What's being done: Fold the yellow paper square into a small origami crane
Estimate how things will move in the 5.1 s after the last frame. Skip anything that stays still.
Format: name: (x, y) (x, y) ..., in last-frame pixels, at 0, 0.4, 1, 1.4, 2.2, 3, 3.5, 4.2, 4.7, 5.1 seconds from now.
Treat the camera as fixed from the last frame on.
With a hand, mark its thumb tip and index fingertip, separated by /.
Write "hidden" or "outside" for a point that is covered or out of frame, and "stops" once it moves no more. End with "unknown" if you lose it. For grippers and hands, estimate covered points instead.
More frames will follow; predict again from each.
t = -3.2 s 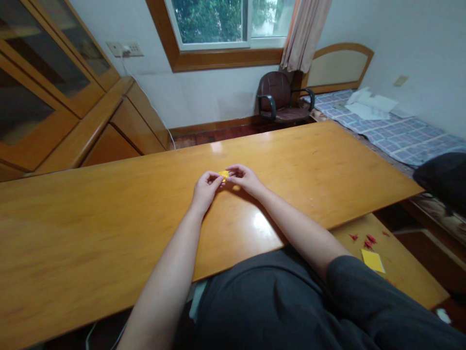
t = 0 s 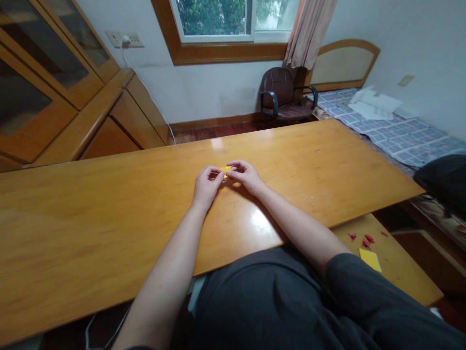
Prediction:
left hand: (225, 173)/(222, 174) (224, 173)/(219, 173) (224, 173)/(218, 173) (223, 171)/(217, 168) (223, 172)/(220, 172) (221, 171)/(219, 172) (222, 171)/(217, 170) (221, 171)/(216, 167) (219, 171)/(215, 165) (223, 172)/(220, 168)
right hand: (227, 174)/(228, 166) (227, 174)/(229, 169) (226, 174)/(229, 169) (228, 173)/(229, 162) (227, 174)/(228, 170) (225, 175)/(225, 172) (226, 174)/(226, 172) (227, 174)/(226, 169) (225, 178)/(225, 175) (228, 172)/(227, 174)

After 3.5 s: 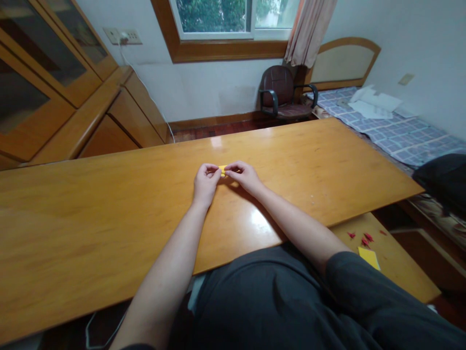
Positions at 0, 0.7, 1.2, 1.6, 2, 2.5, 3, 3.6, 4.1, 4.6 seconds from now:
left hand: (221, 170)/(216, 169) (221, 170)/(215, 165) (219, 169)/(214, 164) (223, 171)/(219, 167) (227, 172)/(224, 174) stops

